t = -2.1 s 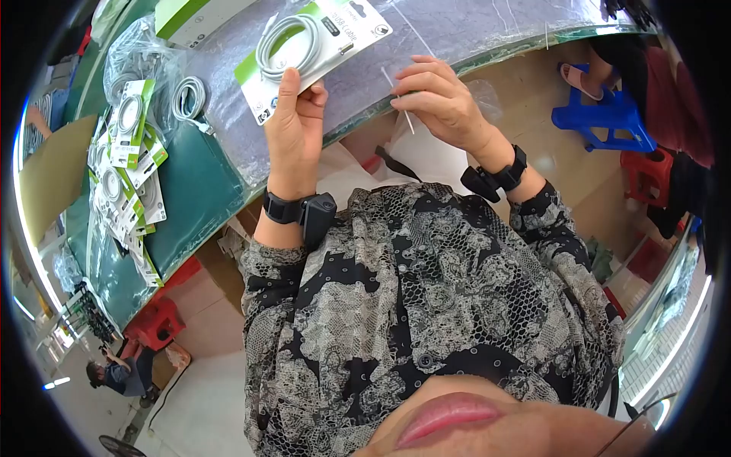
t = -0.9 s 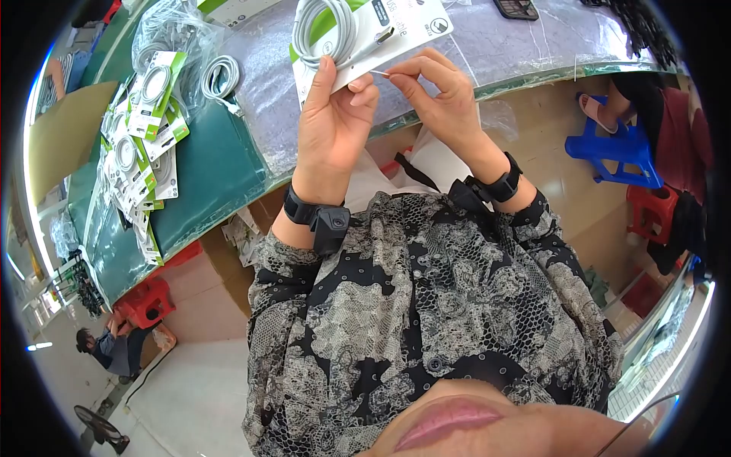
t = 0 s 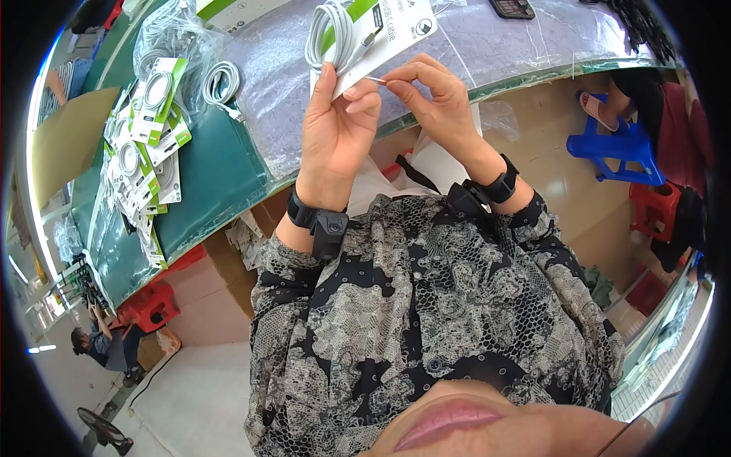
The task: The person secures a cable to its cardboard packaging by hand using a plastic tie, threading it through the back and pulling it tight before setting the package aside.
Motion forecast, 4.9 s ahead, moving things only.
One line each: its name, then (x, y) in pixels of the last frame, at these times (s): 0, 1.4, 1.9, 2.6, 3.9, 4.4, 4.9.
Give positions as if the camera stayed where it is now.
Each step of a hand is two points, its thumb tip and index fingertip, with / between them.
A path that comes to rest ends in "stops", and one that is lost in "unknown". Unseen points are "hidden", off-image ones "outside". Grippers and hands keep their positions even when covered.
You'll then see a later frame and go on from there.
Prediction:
green and white cardboard backing card: (371, 34) (393, 54) (383, 63) (374, 69) (410, 83) (436, 112) (436, 122)
coiled white USB cable: (332, 38) (346, 46) (360, 47) (363, 61) (487, 87) (527, 130) (517, 137)
white plastic tie: (376, 80) hidden (381, 112) (374, 117) hidden hidden hidden
left hand: (319, 67)/(340, 55) (348, 78)/(369, 65) (372, 83)/(372, 60) (364, 90)/(368, 70) (381, 98)/(371, 73) (390, 114)/(397, 93) (395, 118)/(405, 101)
right hand: (392, 86)/(388, 79) (397, 92)/(396, 75) (421, 111)/(417, 88) (402, 114)/(390, 103) (399, 120)/(386, 97) (419, 132)/(403, 104) (436, 145)/(421, 124)

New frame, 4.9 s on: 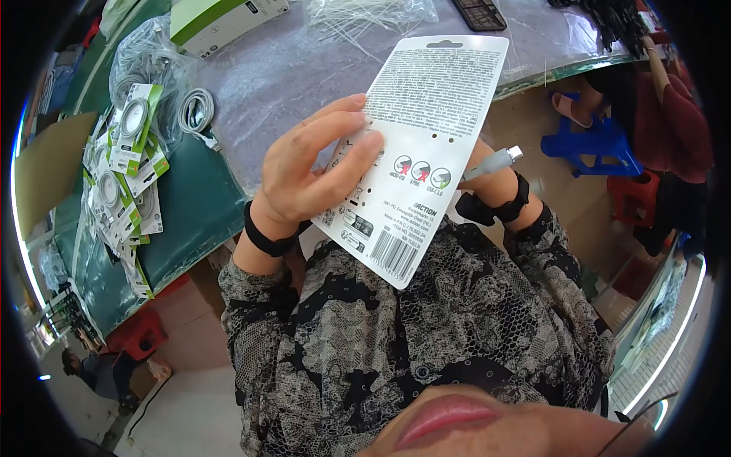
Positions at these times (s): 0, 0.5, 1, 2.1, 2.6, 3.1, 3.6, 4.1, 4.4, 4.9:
green and white cardboard backing card: (411, 153) (342, 74) (339, 73) (357, 94) (334, 81) (346, 78) (374, 90) (371, 86) (365, 78) (358, 71)
coiled white USB cable: (491, 163) (370, 79) (363, 77) (386, 82) (366, 78) (351, 78) (375, 89) (371, 83) (358, 70) (356, 63)
white plastic tie: hidden (387, 108) (369, 106) hidden (362, 102) (357, 115) (374, 126) (370, 116) (359, 106) (359, 98)
left hand: (370, 150)/(380, 137) (358, 115)/(340, 90) (349, 110)/(319, 82) (366, 126)/(345, 103) (354, 109)/(340, 95) (337, 110)/(324, 84) (355, 122)/(347, 96) (356, 119)/(350, 92) (342, 105)/(334, 81) (339, 98)/(332, 73)
right hand: (412, 170)/(396, 152) (396, 119)/(391, 104) (386, 106)/(382, 98) (383, 105)/(381, 93) (376, 104)/(375, 96) (424, 76)/(423, 64) (387, 105)/(379, 80) (397, 103)/(393, 78) (386, 150)/(380, 147) (385, 113)/(383, 90)

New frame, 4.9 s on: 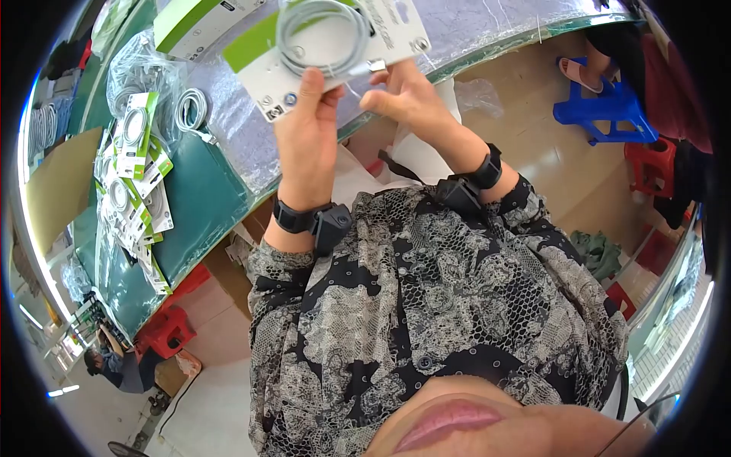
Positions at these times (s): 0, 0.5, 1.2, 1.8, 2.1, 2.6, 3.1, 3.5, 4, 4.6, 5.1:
green and white cardboard backing card: (326, 46) (357, 83) (359, 86) (338, 80) (336, 84) (318, 67) (325, 74) (327, 78) (322, 81) (321, 78) (323, 51)
coiled white USB cable: (322, 39) (349, 88) (360, 98) (347, 84) (346, 86) (342, 68) (347, 70) (343, 75) (333, 76) (328, 80) (332, 45)
white plastic tie: (331, 72) (391, 100) hidden hidden hidden hidden hidden (348, 47) (340, 56) (335, 58) (342, 63)
left hand: (309, 75)/(302, 53) (303, 100)/(324, 92) (328, 108)/(333, 122) (310, 92)/(325, 101) (308, 94)/(323, 105) (320, 93)/(330, 90) (317, 97)/(321, 80) (315, 104)/(312, 82) (302, 106)/(299, 104) (319, 124)/(312, 121) (272, 84)/(273, 81)
right hand: (360, 83)/(356, 61) (389, 64)/(366, 58) (363, 77)/(331, 68) (366, 103)/(357, 82) (370, 121)/(360, 109) (354, 101)/(348, 88) (377, 97)/(356, 88) (403, 71)/(401, 56) (365, 97)/(356, 85) (359, 99)/(347, 89) (358, 69)/(352, 56)

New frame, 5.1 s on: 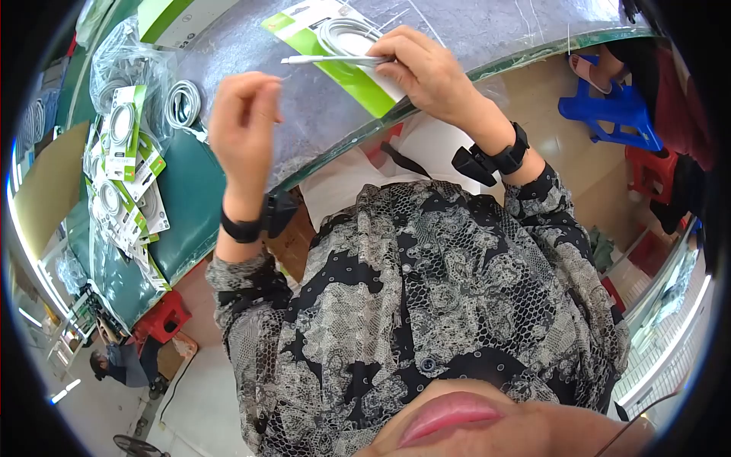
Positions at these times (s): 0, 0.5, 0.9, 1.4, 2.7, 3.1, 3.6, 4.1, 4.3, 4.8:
green and white cardboard backing card: (340, 48) (335, 86) (363, 97) (359, 89) (375, 104) (381, 89) (358, 85) (370, 81) (361, 77) (358, 72)
coiled white USB cable: (352, 41) (335, 81) (360, 98) (363, 110) (389, 106) (393, 88) (387, 71) (380, 77) (372, 73) (380, 69)
white plastic tie: (362, 62) (372, 69) (381, 76) (387, 80) (394, 64) (392, 52) (382, 51) (373, 50) (362, 42) (362, 34)
left hand: (280, 87)/(280, 83) (318, 90)/(341, 88) (333, 107)/(356, 108) (332, 111)/(353, 119) (371, 160)/(357, 110) (342, 115)/(361, 89) (361, 121)/(364, 85) (366, 108)/(371, 82) (360, 106)/(360, 79) (339, 106)/(360, 79)
right hand: (381, 71)/(375, 57) (367, 101)/(359, 86) (395, 126)/(383, 114) (399, 143)/(384, 130) (439, 133)/(423, 127) (408, 132)/(401, 116) (418, 102)/(402, 97) (415, 109)/(401, 102) (418, 109)/(410, 114) (417, 100)/(428, 99)

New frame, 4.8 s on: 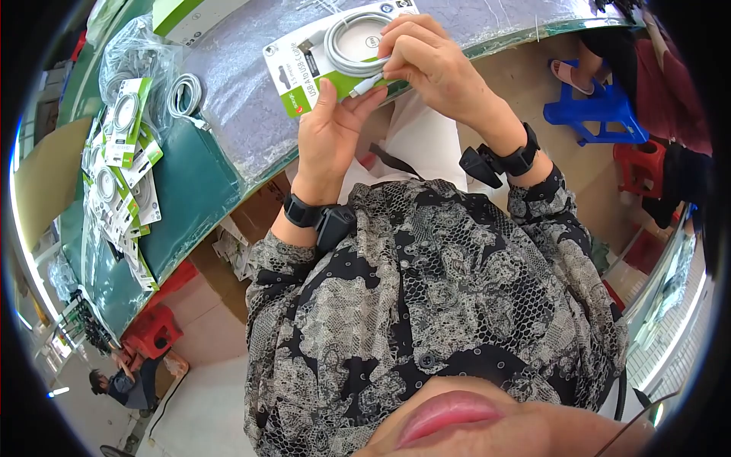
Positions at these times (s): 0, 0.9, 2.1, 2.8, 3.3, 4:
green and white cardboard backing card: (343, 53) (344, 57) (370, 70) (288, 99) (268, 101) (289, 35)
coiled white USB cable: (360, 43) (362, 50) (363, 72) (277, 107) (259, 107) (272, 41)
white plastic tie: (346, 21) hidden (351, 41) (249, 90) (235, 93) hidden
white plastic tie: hidden hidden hidden hidden (359, 8) (343, 13)
left hand: (326, 80)/(345, 60) (354, 87)/(344, 63) (329, 94)/(341, 75) (270, 141)/(278, 120) (251, 145)/(253, 123) (250, 83)/(267, 67)
right hand: (393, 70)/(402, 65) (385, 77)/(369, 33) (435, 12)/outside outside (390, 23)/(370, 12) (361, 21)/(356, 17)

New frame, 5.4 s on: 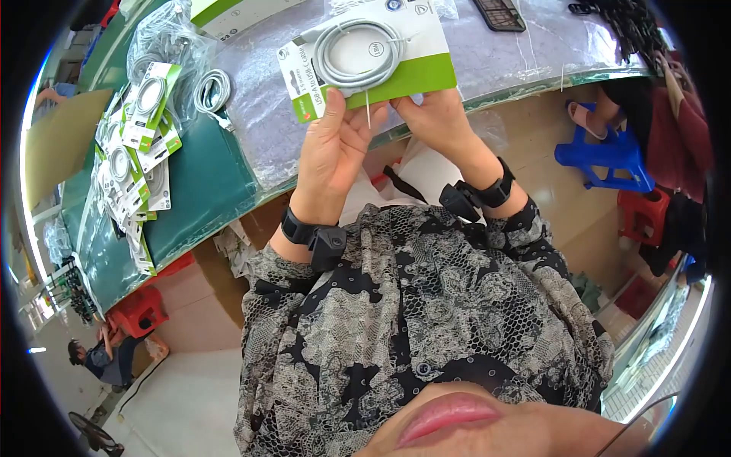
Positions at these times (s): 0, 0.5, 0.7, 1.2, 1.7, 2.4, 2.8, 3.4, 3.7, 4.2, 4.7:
green and white cardboard backing card: (368, 55) (338, 53) (349, 58) (358, 70) (398, 112) (424, 145) (427, 145) (379, 81) (371, 76) (412, 115) (377, 92)
coiled white USB cable: (358, 54) (344, 50) (363, 59) (388, 71) hidden hidden hidden (411, 83) (404, 77) (433, 121) (410, 90)
white plastic tie: (339, 29) (320, 20) (346, 29) (383, 39) hidden hidden hidden (423, 57) (407, 51) hidden hidden
white plastic tie: (368, 111) (363, 103) (375, 102) hidden hidden (438, 69) (451, 74) (435, 102) (415, 107) (413, 61) (412, 125)
left hand: (325, 91)/(347, 75) (316, 94)/(339, 75) (332, 105)/(345, 83) (362, 106)/(363, 87) (377, 116)/(369, 89) (395, 137)/(392, 107) (394, 136)/(398, 108) (369, 114)/(368, 101) (367, 106)/(363, 86) (397, 127)/(388, 104) (379, 126)/(376, 110)
right hand: (387, 95)/(386, 81) (398, 118)/(392, 109) (394, 119)/(383, 112) (407, 103)/(402, 101) (398, 112)/(397, 95) (421, 142)/(408, 120) (454, 146)/(430, 131) (441, 121)/(444, 105) (426, 109)/(428, 99) (429, 114)/(431, 102) (425, 118)/(427, 102)

